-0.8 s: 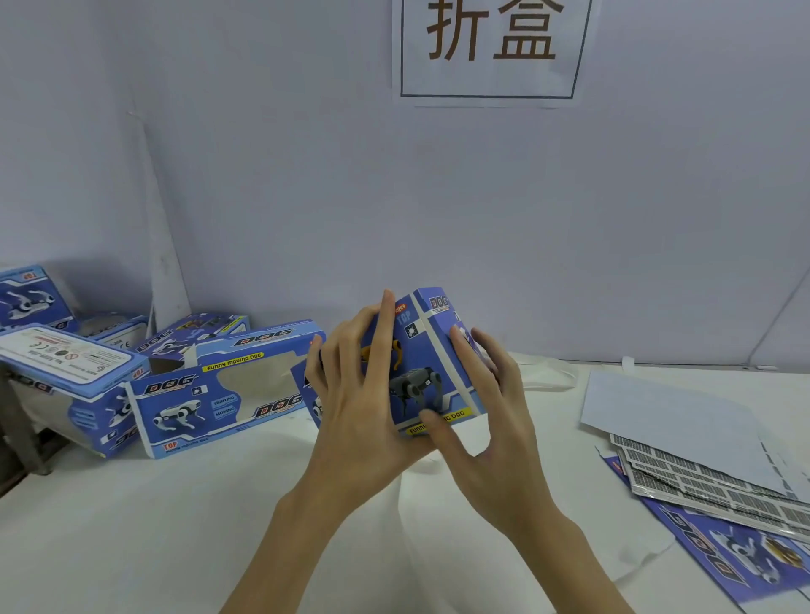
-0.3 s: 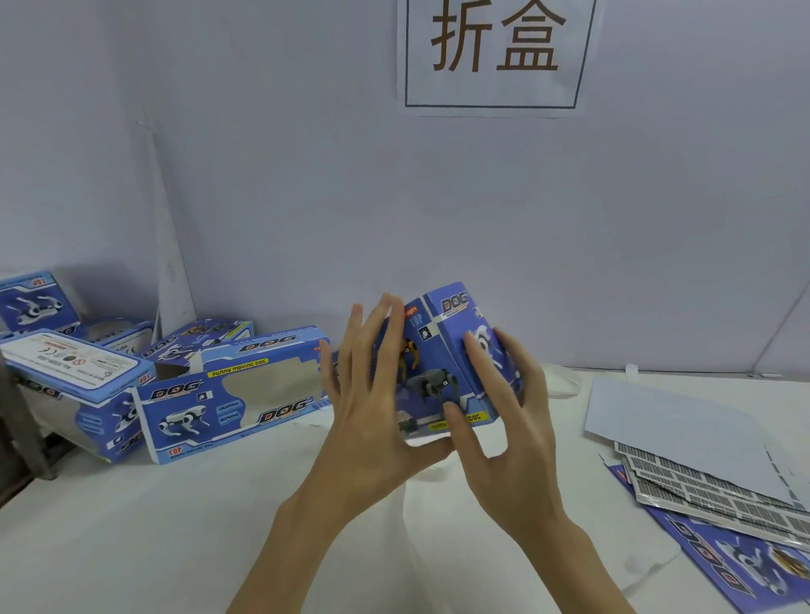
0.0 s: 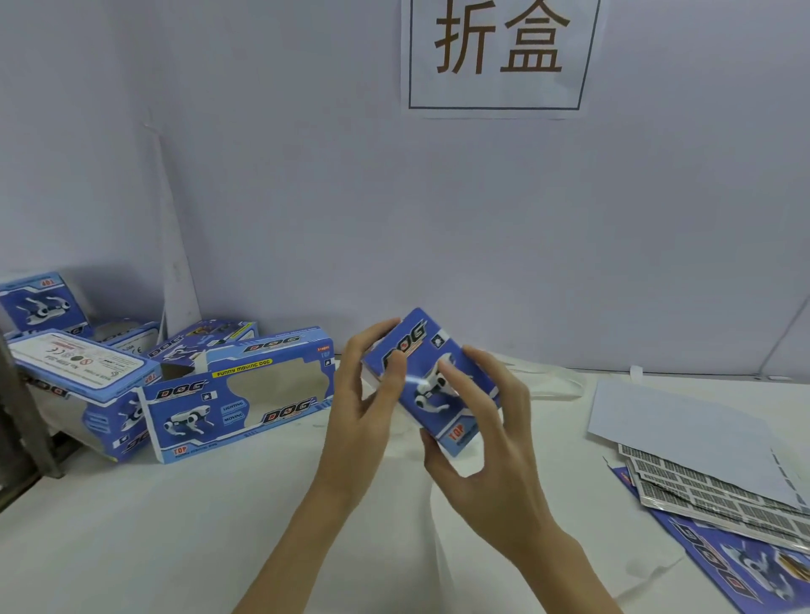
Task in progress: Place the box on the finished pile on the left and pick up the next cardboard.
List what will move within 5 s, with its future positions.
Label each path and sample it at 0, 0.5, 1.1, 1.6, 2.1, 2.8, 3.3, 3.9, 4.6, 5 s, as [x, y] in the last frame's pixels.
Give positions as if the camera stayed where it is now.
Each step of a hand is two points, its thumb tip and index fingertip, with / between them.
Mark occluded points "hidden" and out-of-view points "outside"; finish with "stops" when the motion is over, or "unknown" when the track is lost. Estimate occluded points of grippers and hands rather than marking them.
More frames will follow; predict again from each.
blue toy dog box with window: [428, 380] [420, 379] [458, 398] [450, 422] [445, 434] [462, 447] [451, 435] [444, 467] stops
left hand: [395, 354]/[392, 319] [366, 348]/[374, 322] [406, 374]/[397, 349] [429, 387]/[398, 336] [419, 396]/[403, 356] [431, 396]/[424, 374] [393, 383]/[392, 342] [408, 378]/[412, 372] [407, 379]/[381, 344] [387, 382]/[408, 373]
right hand: [417, 437]/[451, 361] [424, 428]/[489, 340] [460, 413]/[477, 367] [470, 402]/[501, 343] [468, 404]/[498, 345] [498, 389]/[501, 355] [414, 427]/[489, 355] [485, 406]/[489, 382] [504, 394]/[508, 382] [488, 417]/[484, 385]

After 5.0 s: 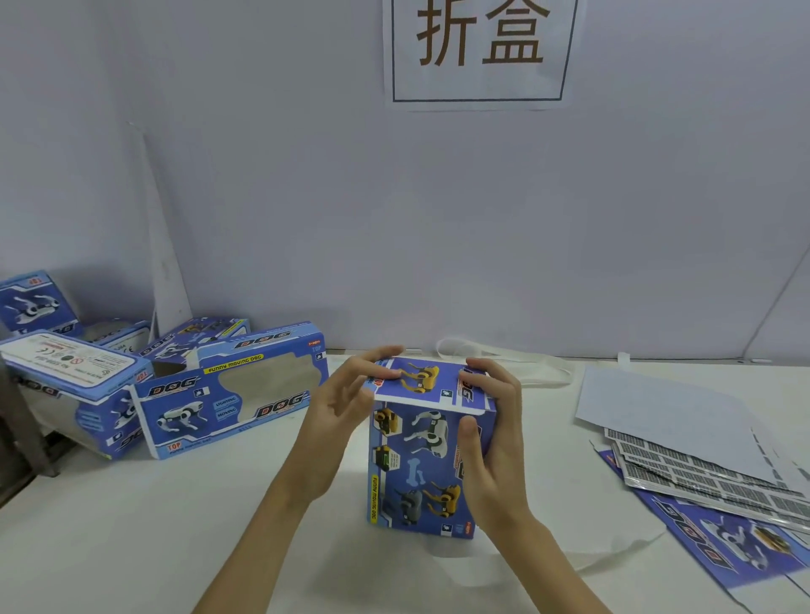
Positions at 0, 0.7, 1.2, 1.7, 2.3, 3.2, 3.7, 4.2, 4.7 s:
blue toy dog box with window: [428, 447] [423, 445] [423, 447] [424, 446] [427, 442] [457, 400] [403, 383] [391, 402] [454, 378]
left hand: [373, 371]/[394, 363] [387, 366]/[413, 367] [401, 391]/[414, 365] [403, 393]/[414, 370] [418, 391]/[391, 333] [443, 409]/[425, 351] [388, 374]/[376, 364] [349, 357]/[347, 332] [406, 388]/[392, 352]
right hand: [471, 402]/[469, 372] [470, 401]/[469, 375] [467, 395]/[465, 373] [468, 395]/[461, 373] [482, 385]/[464, 360] [464, 390]/[474, 371] [447, 396]/[462, 357] [423, 439]/[437, 363] [444, 391]/[480, 347]

